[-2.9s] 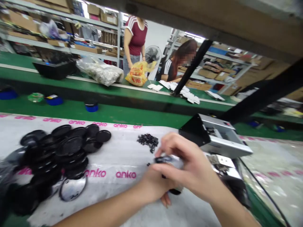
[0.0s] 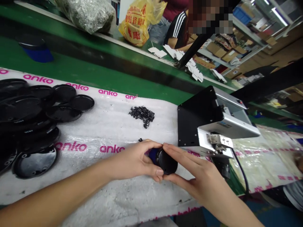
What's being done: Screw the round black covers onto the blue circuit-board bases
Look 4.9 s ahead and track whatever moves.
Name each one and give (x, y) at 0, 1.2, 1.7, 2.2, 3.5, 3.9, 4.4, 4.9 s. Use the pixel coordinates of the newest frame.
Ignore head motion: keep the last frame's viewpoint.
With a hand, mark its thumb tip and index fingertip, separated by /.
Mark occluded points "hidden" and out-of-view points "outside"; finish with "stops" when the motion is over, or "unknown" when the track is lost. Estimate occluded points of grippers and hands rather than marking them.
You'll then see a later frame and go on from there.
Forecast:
round black cover: (167, 160) (173, 161) (173, 162) (177, 162) (172, 163) (173, 164) stops
blue circuit-board base: (153, 156) (165, 153) (163, 154) (166, 154) hidden hidden hidden hidden
black electric screwdriver: (223, 165) hidden hidden hidden hidden hidden outside outside
left hand: (166, 175)/(169, 151) (189, 161)/(171, 149) (185, 161)/(176, 153) (185, 160)/(180, 155) (182, 183)/(182, 157) stops

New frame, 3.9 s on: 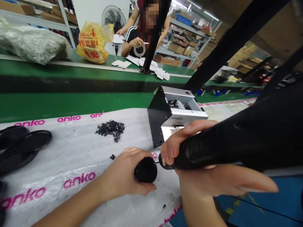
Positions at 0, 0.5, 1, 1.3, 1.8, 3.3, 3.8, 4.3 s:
round black cover: (146, 171) (146, 169) (147, 170) (148, 171) (145, 168) (142, 167) (143, 167) (116, 146)
black electric screwdriver: hidden (186, 158) hidden hidden hidden hidden hidden (245, 144)
left hand: (155, 190)/(156, 161) (154, 189)/(155, 161) (155, 188)/(154, 162) (154, 185)/(156, 167) (150, 175)/(153, 160) (147, 180)/(150, 159) (152, 181)/(150, 159) (119, 148)/(120, 143)

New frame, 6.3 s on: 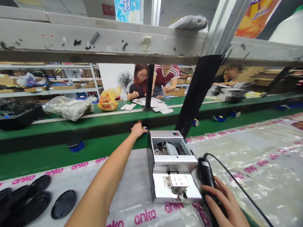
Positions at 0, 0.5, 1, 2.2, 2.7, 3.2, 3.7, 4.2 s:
black electric screwdriver: (210, 186) (207, 196) (203, 208) stops
blue circuit-board base: (144, 129) (138, 209) hidden (110, 225) stops
left hand: (148, 129)/(146, 125) outside/(140, 192) (106, 188)/(112, 186) (111, 199)/(113, 200) (113, 195)/(114, 196) (109, 196)/(110, 196) (111, 197)/(111, 197) (115, 199)/(116, 196)

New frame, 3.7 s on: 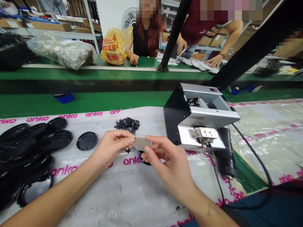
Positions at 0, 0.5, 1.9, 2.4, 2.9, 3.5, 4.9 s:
left hand: (137, 139)/(135, 139) (143, 141)/(143, 138) (136, 148)/(144, 137) (126, 130)/(119, 115) (151, 149)/(142, 133) (140, 155)/(141, 134) (149, 147)/(145, 134)
right hand: (147, 148)/(145, 140) (154, 150)/(144, 136) (162, 161)/(159, 146) (163, 162)/(160, 146) (161, 163)/(157, 148) (154, 159)/(144, 151) (154, 156)/(149, 142)

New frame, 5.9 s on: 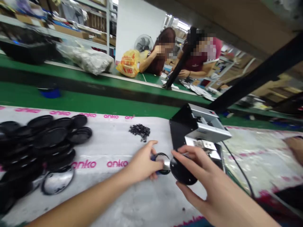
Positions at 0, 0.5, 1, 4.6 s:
black electric screwdriver: (222, 168) (222, 168) (222, 168) outside
round black cover: (183, 170) (184, 171) (178, 170) (162, 167)
left hand: (166, 162)/(160, 143) (165, 163)/(163, 148) (165, 162)/(162, 147) (176, 160)/(160, 151)
right hand: (180, 177)/(170, 153) (177, 179)/(187, 156) (174, 179)/(181, 156) outside/(295, 128)

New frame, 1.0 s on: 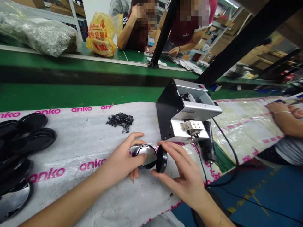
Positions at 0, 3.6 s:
black electric screwdriver: (207, 144) outside
round black cover: (161, 159) (145, 158)
left hand: (146, 153)/(144, 136) (157, 149)/(142, 140)

